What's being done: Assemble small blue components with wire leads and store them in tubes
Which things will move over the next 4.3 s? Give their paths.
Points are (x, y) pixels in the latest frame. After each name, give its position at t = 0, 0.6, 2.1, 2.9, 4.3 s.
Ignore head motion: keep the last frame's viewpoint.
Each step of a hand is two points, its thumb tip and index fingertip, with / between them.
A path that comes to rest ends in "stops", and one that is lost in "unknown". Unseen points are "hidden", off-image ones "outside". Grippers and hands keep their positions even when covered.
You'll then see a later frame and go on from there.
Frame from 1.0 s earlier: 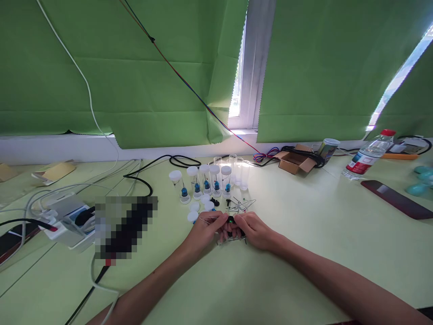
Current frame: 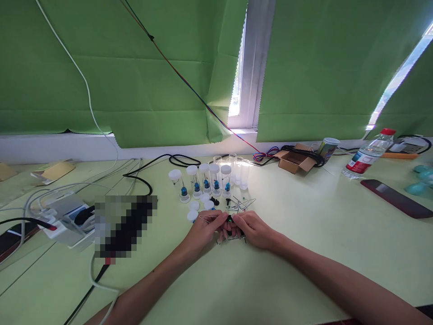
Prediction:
right hand: (233, 215)/(234, 236) (233, 214)/(234, 236) (235, 215)/(234, 235) (233, 216)/(237, 237) (230, 223)/(225, 216)

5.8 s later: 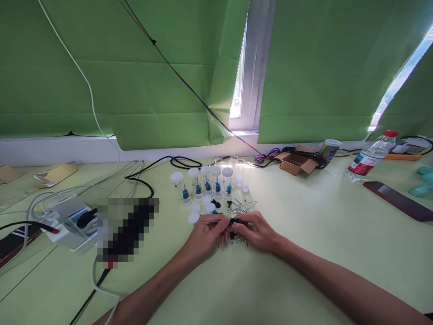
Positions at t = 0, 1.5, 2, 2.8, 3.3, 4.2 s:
clear plastic tube: (245, 178) (245, 178) (245, 178) (245, 178) (245, 178) (255, 159)
left hand: (231, 218)/(230, 237) (229, 223)/(226, 235) (218, 219)/(221, 229) (217, 238)/(225, 243) (221, 239)/(229, 243) (222, 230)/(229, 233)
right hand: (234, 224)/(239, 236) (235, 226)/(228, 222) (236, 222)/(229, 215) (255, 175)/(252, 169) (243, 168)/(248, 155) (247, 161)/(251, 153)

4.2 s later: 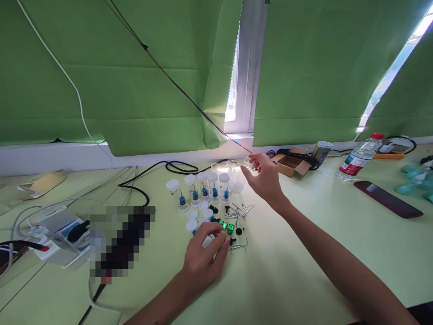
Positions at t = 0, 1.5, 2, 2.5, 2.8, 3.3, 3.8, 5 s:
black component with wire leads: hidden hidden hidden hidden (226, 230) (227, 208) (226, 194) (225, 209)
clear plastic tube: (252, 166) (208, 225) (207, 222) (205, 222) (203, 228) (208, 231) (213, 233) (213, 237)
left hand: (221, 239)/(228, 242) (217, 226)/(225, 229) (218, 228)/(227, 229) (210, 230)/(223, 222) (212, 225)/(218, 212) (216, 226)/(207, 199) (221, 231)/(218, 203) (222, 232)/(218, 206)
right hand: (244, 167)/(248, 159) (227, 231)/(223, 231) (224, 247)/(233, 243) (221, 241)/(227, 245) (223, 223)/(229, 229) (226, 198)/(230, 204) (235, 176)/(234, 184) (228, 191)/(237, 199)

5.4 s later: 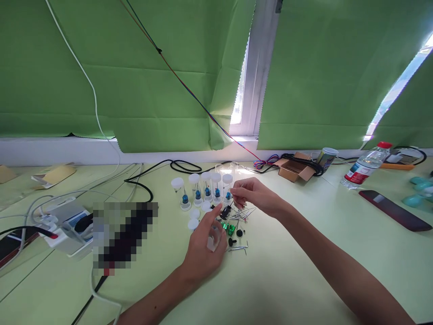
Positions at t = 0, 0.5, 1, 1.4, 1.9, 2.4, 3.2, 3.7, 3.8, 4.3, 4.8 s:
black component with wire leads: (225, 212) (220, 220) (219, 221) (219, 220) (220, 221) (219, 220) (219, 221) (219, 224) (218, 225) (217, 228) (217, 230)
right hand: (230, 190)/(240, 202) (226, 197)/(233, 204) (225, 198)/(233, 204) (224, 198)/(234, 205) (224, 198)/(231, 205) (226, 198)/(231, 200) (228, 194)/(235, 199) (226, 198)/(237, 202) (226, 199)/(237, 203) (226, 202)/(238, 207) (231, 206)/(239, 210)

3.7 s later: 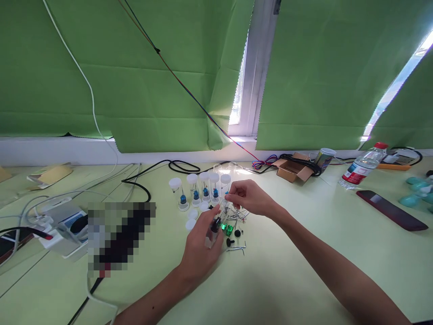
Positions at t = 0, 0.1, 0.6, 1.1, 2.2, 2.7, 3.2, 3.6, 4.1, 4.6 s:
black component with wire leads: (216, 225) (215, 226) (214, 228) (214, 230) (217, 236) (217, 238) (209, 232) (201, 227) stops
clear plastic tube: (213, 231) (213, 231) (214, 230) (215, 230) (221, 230) (221, 232) (210, 227) (201, 220) stops
left hand: (219, 228)/(220, 208) (219, 228)/(220, 208) (219, 229)/(221, 209) (220, 230)/(222, 210) (222, 233)/(228, 214) (222, 235)/(230, 213) (218, 226)/(212, 204) (211, 218)/(198, 198) stops
right hand: (223, 199)/(234, 203) (223, 199)/(235, 203) (224, 203)/(235, 207) (228, 206)/(236, 211) (233, 215)/(241, 214) (233, 217)/(242, 214) (227, 203)/(235, 209) (216, 235)/(216, 231) (219, 245)/(213, 236) (218, 240)/(218, 237)

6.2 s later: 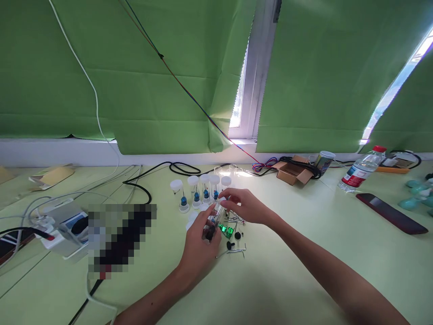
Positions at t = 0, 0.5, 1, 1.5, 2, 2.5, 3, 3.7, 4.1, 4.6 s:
clear plastic tube: (212, 222) (217, 227) (219, 229) (217, 227) stops
white tube cap: (223, 200) (227, 205) (231, 209) (229, 208) (227, 205) (226, 204) (229, 202) stops
left hand: (220, 226)/(216, 206) (221, 233)/(223, 210) (221, 233)/(225, 217) (220, 231)/(224, 220) (222, 230)/(220, 215) (220, 230)/(220, 213) (222, 231)/(222, 210) (222, 232)/(218, 212) stops
right hand: (222, 202)/(219, 202) (221, 202)/(236, 210) (218, 208)/(227, 220) (216, 210)/(223, 217) (221, 204)/(228, 214) (221, 204)/(229, 213) (224, 198)/(232, 209) (215, 210)/(219, 209) (218, 207)/(221, 209) (218, 208)/(223, 211)

